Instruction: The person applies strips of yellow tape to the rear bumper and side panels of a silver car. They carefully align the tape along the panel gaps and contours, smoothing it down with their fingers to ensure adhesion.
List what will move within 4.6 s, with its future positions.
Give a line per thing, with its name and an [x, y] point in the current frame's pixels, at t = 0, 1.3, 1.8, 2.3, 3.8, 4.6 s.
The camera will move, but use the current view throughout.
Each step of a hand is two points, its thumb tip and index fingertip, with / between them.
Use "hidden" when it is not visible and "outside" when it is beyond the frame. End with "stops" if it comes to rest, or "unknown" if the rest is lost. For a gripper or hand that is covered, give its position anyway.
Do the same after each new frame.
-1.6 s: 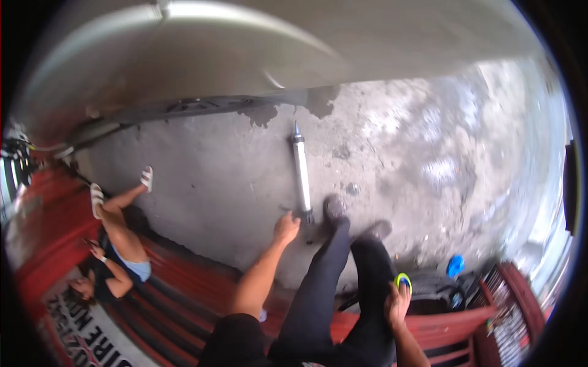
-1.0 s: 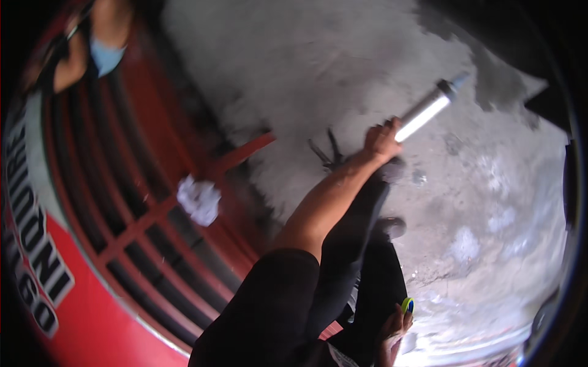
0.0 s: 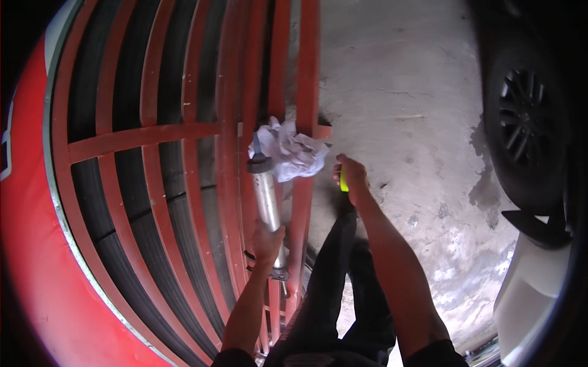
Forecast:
silver caulking gun: [268, 207] [280, 233] hidden hidden hidden hidden
roll of yellow tape: [344, 182] [380, 347] outside outside [488, 358] hidden
thin black flat tool: hidden [368, 341] outside hidden [496, 350] hidden
left hand: [281, 226]/[265, 222] [327, 277]/[329, 266] outside/[399, 363] [449, 363]/[447, 360] unknown
right hand: [338, 156]/[335, 161] [381, 331]/[376, 333] outside outside/[440, 363] [495, 352]/[493, 351] unknown

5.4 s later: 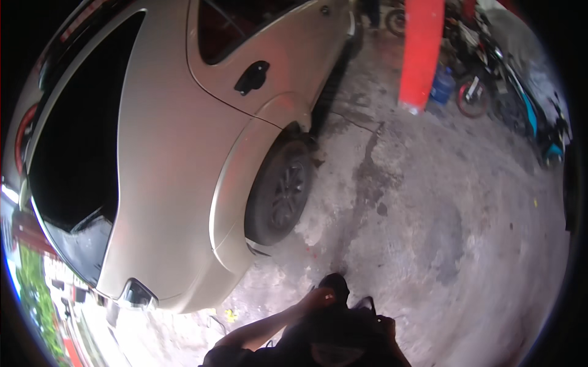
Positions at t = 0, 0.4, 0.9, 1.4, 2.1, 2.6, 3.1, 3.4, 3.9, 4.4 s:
roll of yellow tape: hidden hidden [338, 146] [372, 148] [335, 135] [304, 122] [293, 120] [293, 125] [283, 135] [285, 137]
thin black flat tool: [372, 306] [396, 232] [332, 142] hidden hidden hidden hidden hidden hidden hidden
left hand: [333, 300]/[334, 298] [359, 236]/[357, 236] [329, 140]/[331, 141] [273, 189]/[272, 191] [262, 193]/[259, 194] [300, 131]/[294, 131] [306, 120]/[298, 122] [310, 123]/[302, 121] [298, 136]/[293, 131] [289, 141]/[285, 139]
right hand: [375, 315]/[376, 320] [398, 240]/[399, 246] [343, 147]/[344, 151] [375, 149]/[366, 151] [340, 133]/[334, 133] [310, 116]/[306, 121] [300, 110]/[296, 108] [302, 114]/[300, 112] [296, 126]/[293, 123] [294, 122]/[291, 124]

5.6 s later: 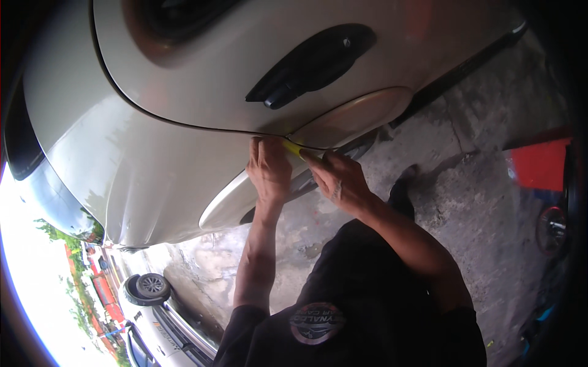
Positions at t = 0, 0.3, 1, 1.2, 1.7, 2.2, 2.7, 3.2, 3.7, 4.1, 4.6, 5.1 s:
roll of yellow tape: [303, 153] [304, 151] [305, 149] [305, 149] [304, 148] [304, 149] [302, 149] [301, 149] [308, 160] [314, 167] stops
left hand: [276, 146]/[280, 141] [276, 141]/[278, 135] [278, 139]/[279, 136] [278, 140]/[279, 136] [279, 140]/[277, 142] [279, 140]/[278, 140] [279, 139]/[278, 139] [276, 150]/[277, 140] [288, 164]/[289, 138] [288, 164]/[287, 138] [288, 166]/[281, 136] [282, 161]/[280, 139]
right hand: [316, 170]/[304, 152] [307, 165]/[296, 144] [306, 161]/[295, 138] [306, 163]/[294, 139] [304, 163]/[295, 137] [304, 163]/[295, 136] [300, 169]/[296, 138] [304, 169]/[295, 136] [308, 175]/[306, 134] [317, 182]/[309, 151] [318, 182]/[309, 151] [313, 184]/[309, 152]

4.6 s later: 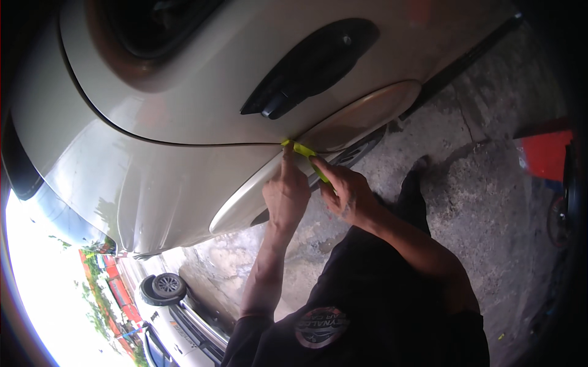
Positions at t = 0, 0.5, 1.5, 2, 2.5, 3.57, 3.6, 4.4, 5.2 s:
roll of yellow tape: [322, 172] [321, 171] [319, 160] [317, 169] [371, 183] [334, 183] [333, 182] [302, 157] [305, 169]
left hand: [295, 170]/[287, 140] [289, 166]/[286, 143] [295, 139]/[286, 140] [295, 141]/[292, 146] [314, 173]/[307, 165] [306, 176]/[305, 170] [304, 174]/[303, 169] [277, 150]/[277, 150] [273, 163]/[274, 164]
right hand: [327, 186]/[316, 156] [322, 189]/[317, 156] [323, 171]/[319, 154] [323, 175]/[319, 165] [370, 191]/[365, 174] [339, 193]/[329, 170] [338, 193]/[328, 170] [309, 173]/[295, 155] [308, 185]/[290, 162]

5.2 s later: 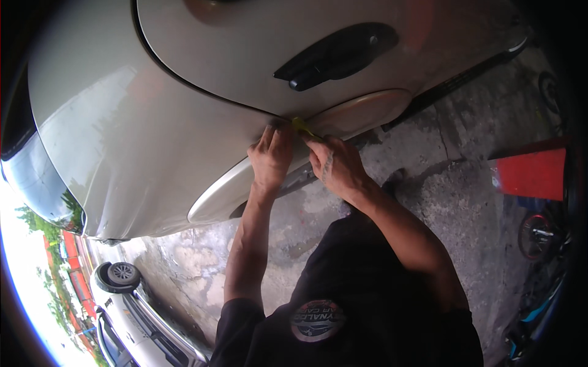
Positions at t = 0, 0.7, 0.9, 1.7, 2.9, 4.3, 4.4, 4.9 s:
roll of yellow tape: [313, 139] [313, 156] [309, 159] [283, 199] [319, 219] [329, 226] [328, 226] [326, 222]
left hand: [285, 130]/[288, 129] [280, 148]/[283, 145] [265, 153]/[261, 145] [279, 211]/[269, 197] [286, 213]/[277, 180] [281, 214]/[276, 212] [283, 203]/[276, 211] [292, 193]/[280, 203]
right hand: [313, 153]/[301, 130] [312, 171]/[296, 144] [313, 173]/[291, 141] [294, 200]/[261, 176] [322, 227]/[312, 203] [327, 232]/[318, 214] stops

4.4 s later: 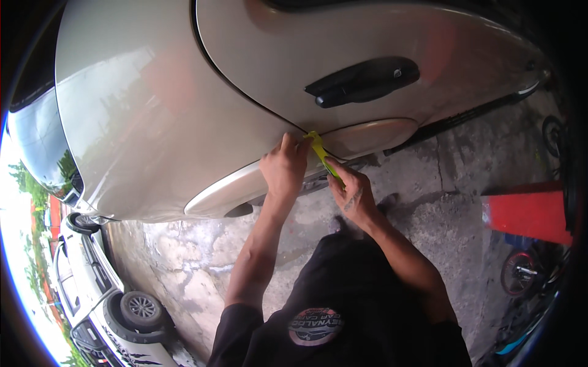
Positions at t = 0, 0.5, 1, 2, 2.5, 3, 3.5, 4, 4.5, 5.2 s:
roll of yellow tape: [334, 172] [333, 168] [336, 168] [335, 188] [350, 214] [369, 198] [340, 237] [285, 257] [256, 239] [256, 240]
left hand: [303, 140]/[296, 144] [313, 135]/[300, 141] [309, 138]/[305, 140] [327, 151]/[323, 151] [331, 147]/[326, 151] [348, 201]/[344, 195] [313, 236]/[312, 236] [267, 250]/[266, 248] [236, 229]/[232, 228] [234, 223]/[229, 224]
right hand: [330, 179]/[328, 156] [333, 177]/[330, 157] [336, 176]/[334, 159] [338, 184]/[334, 168] [349, 209]/[345, 200] [371, 208]/[364, 192] [348, 241]/[333, 232] [295, 260]/[282, 255] [262, 244]/[251, 237] [258, 240]/[246, 232]

